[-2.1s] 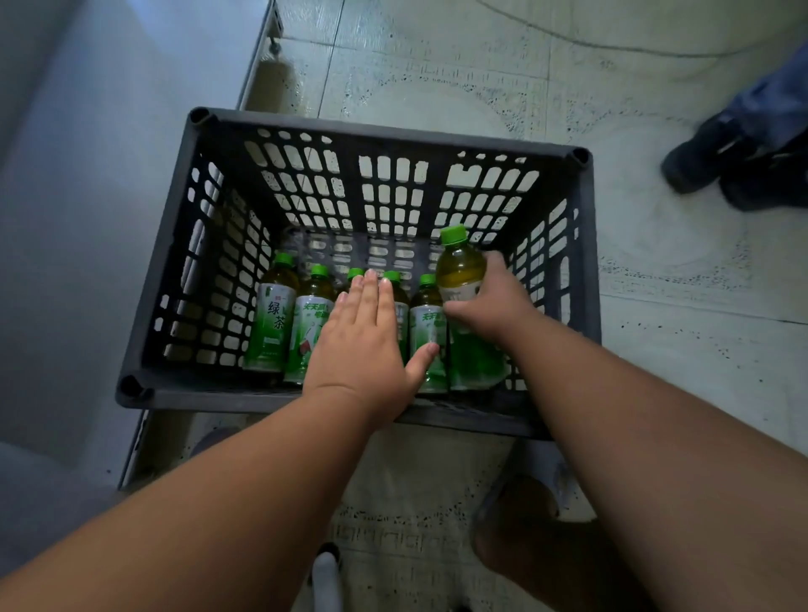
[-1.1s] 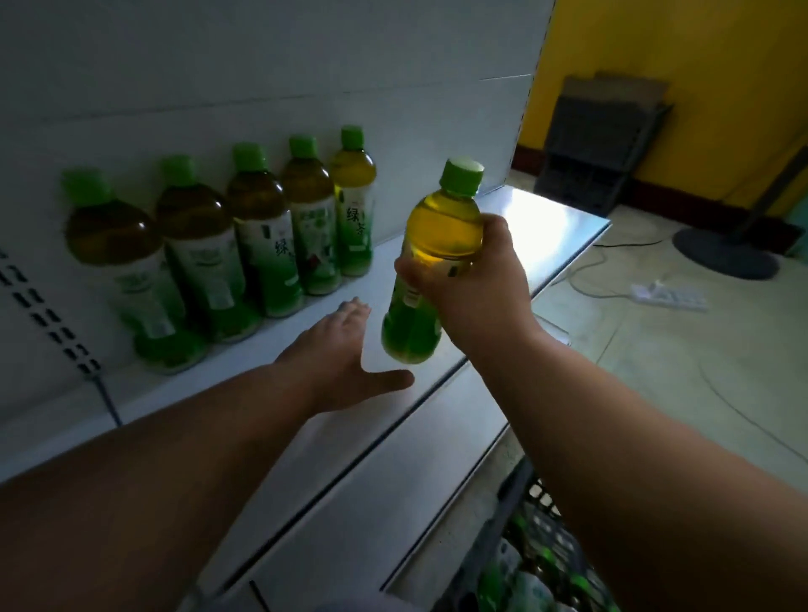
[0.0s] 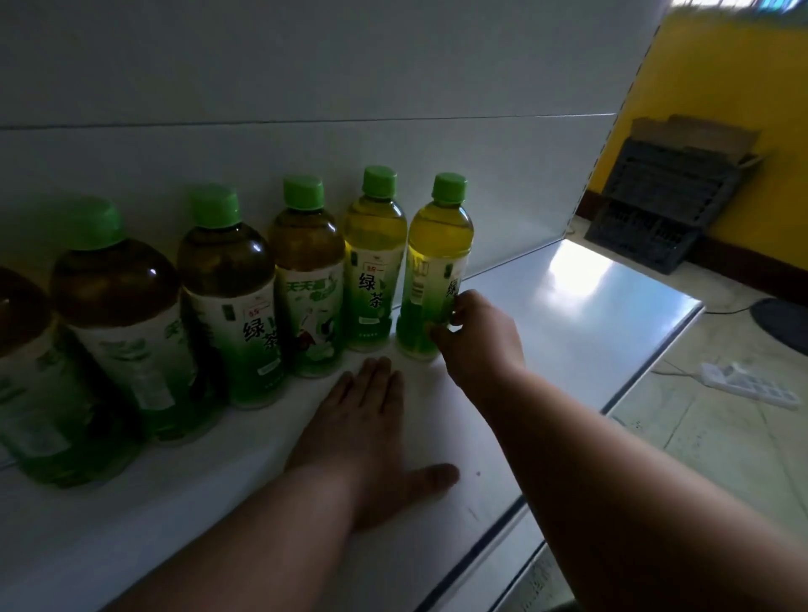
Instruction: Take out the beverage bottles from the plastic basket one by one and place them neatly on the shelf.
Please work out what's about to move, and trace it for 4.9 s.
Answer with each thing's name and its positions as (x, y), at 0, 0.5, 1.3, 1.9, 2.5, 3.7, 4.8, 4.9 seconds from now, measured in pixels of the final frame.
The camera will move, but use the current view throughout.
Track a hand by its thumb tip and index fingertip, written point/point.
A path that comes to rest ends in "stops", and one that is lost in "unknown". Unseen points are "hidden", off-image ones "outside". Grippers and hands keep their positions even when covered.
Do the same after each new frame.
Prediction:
green tea bottle: (434, 269) (420, 244) (419, 252) stops
left hand: (449, 463)/(398, 359) (449, 463)/(399, 360) outside/(678, 593) outside outside outside outside outside
right hand: (432, 325)/(447, 313) (415, 297)/(430, 286) outside/(757, 601) outside outside outside outside outside/(33, 552)

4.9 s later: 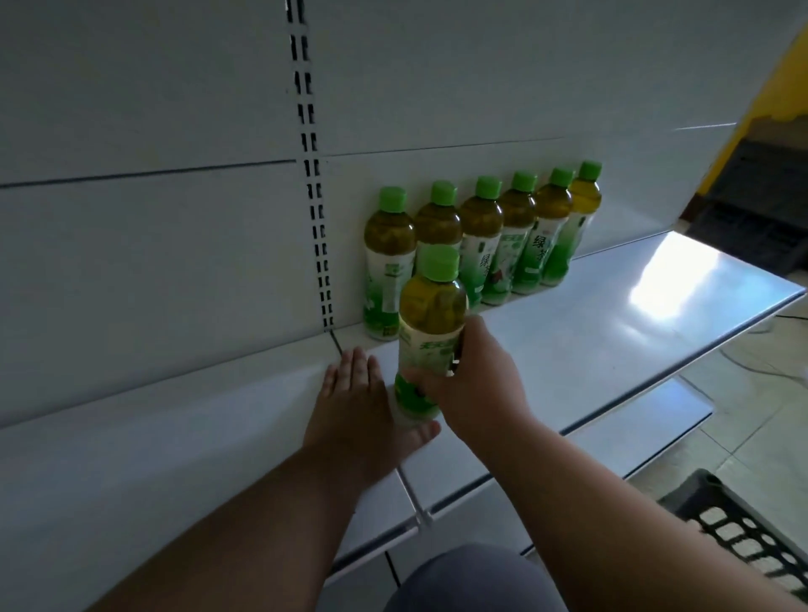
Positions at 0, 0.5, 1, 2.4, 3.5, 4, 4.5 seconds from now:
green tea bottle: (429, 333) (404, 292) stops
green tea bottle: hidden hidden hidden outside (654, 370) (516, 351) (492, 339)
left hand: (437, 417)/(367, 347) (436, 418)/(369, 345) (537, 463)/(491, 381) outside/(712, 599) (590, 469)/(511, 340) (489, 463)/(419, 380) (488, 454)/(419, 379)
right hand: (401, 372)/(438, 331) (383, 327)/(418, 293) (577, 434)/(608, 391) outside (610, 359)/(645, 287) (484, 353)/(532, 299) (472, 370)/(507, 354)

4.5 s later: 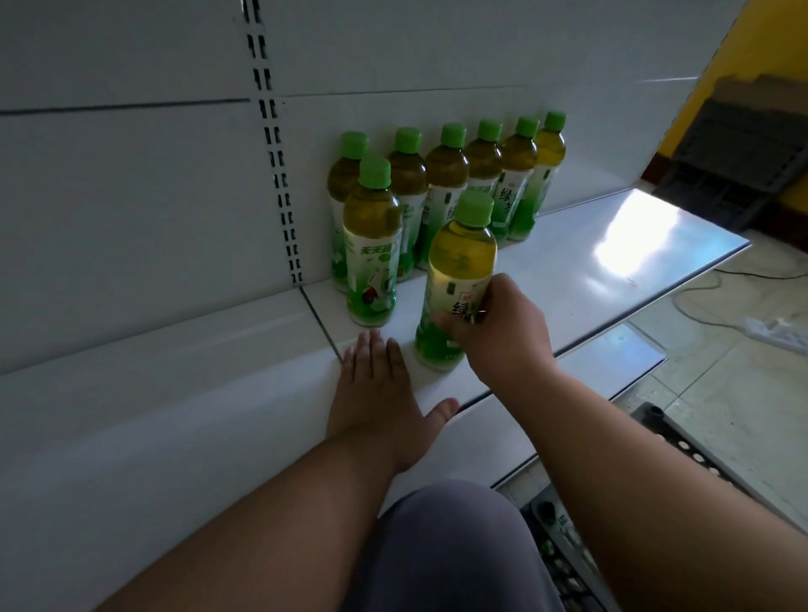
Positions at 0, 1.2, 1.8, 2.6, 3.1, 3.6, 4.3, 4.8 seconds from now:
green tea bottle: (454, 283) (422, 231) stops
green tea bottle: outside outside outside outside (656, 591) (761, 426) (507, 271) (470, 226)
left hand: (453, 393)/(388, 328) (464, 395)/(405, 326) (739, 590)/(695, 484) outside/(677, 519) outside/(678, 523) (750, 507)/(686, 398) (485, 370)/(448, 307) (485, 373)/(446, 311)
right hand: (437, 315)/(470, 298) (471, 358)/(502, 302) (762, 579)/(801, 549) (630, 598)/(669, 605) (662, 566)/(695, 557) (754, 418)/(807, 373) (485, 267)/(534, 226) (452, 249)/(479, 223)

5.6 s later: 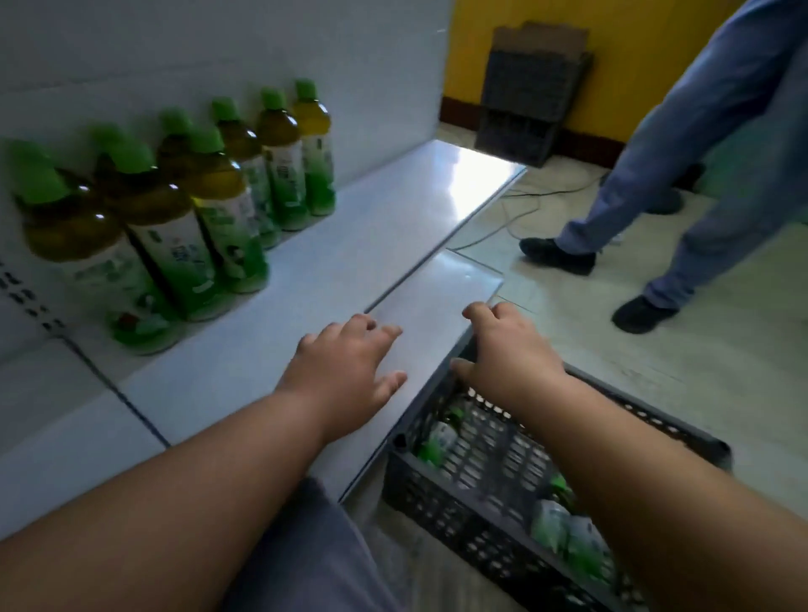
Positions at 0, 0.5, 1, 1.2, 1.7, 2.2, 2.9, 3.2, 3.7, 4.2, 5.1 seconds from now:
green tea bottle: (550, 517) (550, 517) (553, 527) (545, 525) (578, 475) (508, 280) (304, 224) (308, 225) (281, 201) (269, 191) hidden
left hand: (407, 365)/(398, 320) (574, 482)/(555, 446) (570, 494)/(535, 438) (569, 494)/(535, 438) (581, 503)/(546, 437) (488, 369)/(442, 279) (329, 315)/(286, 271) (325, 318)/(284, 275) (326, 324)/(284, 281) (327, 322)/(285, 281) (601, 497)/(578, 443)
right hand: (451, 360)/(466, 314) (596, 489)/(614, 462) (538, 495)/(567, 495) (529, 495)/(558, 486) (558, 455)/(582, 439) (475, 263)/(522, 225) (278, 229)/(314, 171) (296, 262)/(322, 239) (275, 242)/(296, 216) (270, 242)/(296, 204) (618, 489)/(633, 459)

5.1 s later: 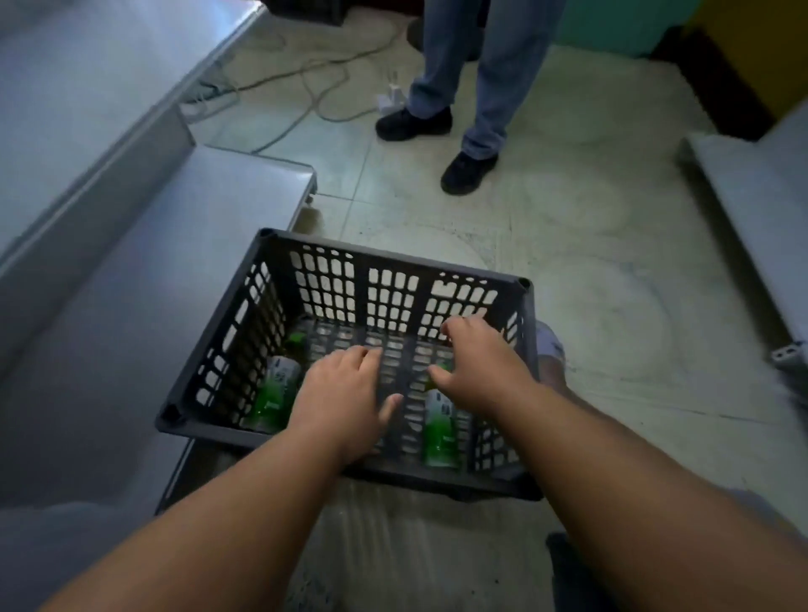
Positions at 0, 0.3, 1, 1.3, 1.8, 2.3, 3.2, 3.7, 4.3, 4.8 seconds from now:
green tea bottle: (441, 419) (438, 409) (431, 386) (437, 322) outside outside outside stops
left hand: (407, 384)/(382, 335) (419, 415)/(397, 390) (418, 412)/(395, 369) (406, 404)/(362, 338) (68, 306)/outside outside outside outside (232, 306)/(207, 240) (284, 368)/(244, 311)
right hand: (425, 367)/(439, 329) (436, 397)/(453, 372) (414, 385)/(438, 357) (410, 323)/(447, 273) outside outside outside outside (242, 274)/(246, 205) (296, 351)/(320, 320)

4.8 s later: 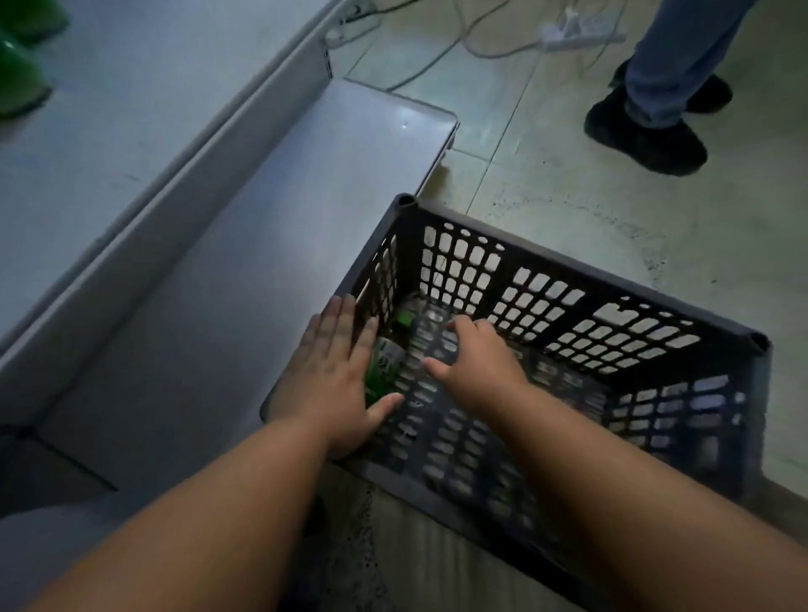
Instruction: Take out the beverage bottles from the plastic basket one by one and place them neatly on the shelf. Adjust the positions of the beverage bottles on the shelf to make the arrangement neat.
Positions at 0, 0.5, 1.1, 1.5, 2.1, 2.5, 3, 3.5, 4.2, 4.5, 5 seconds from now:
green tea bottle: (386, 360) (387, 355) (409, 378) (435, 343) hidden outside outside outside outside stops
left hand: (404, 384)/(369, 302) (400, 377)/(357, 309) (399, 376)/(356, 300) (403, 370)/(357, 290) (156, 248)/(37, 74) (95, 158)/(21, 81) (84, 157)/(33, 92) (127, 172)/(13, 87) (127, 167)/(17, 85) (44, 168)/outside outside
right hand: (417, 359)/(448, 322) (382, 352)/(392, 328) (399, 355)/(430, 346) (404, 322)/(446, 285) unknown

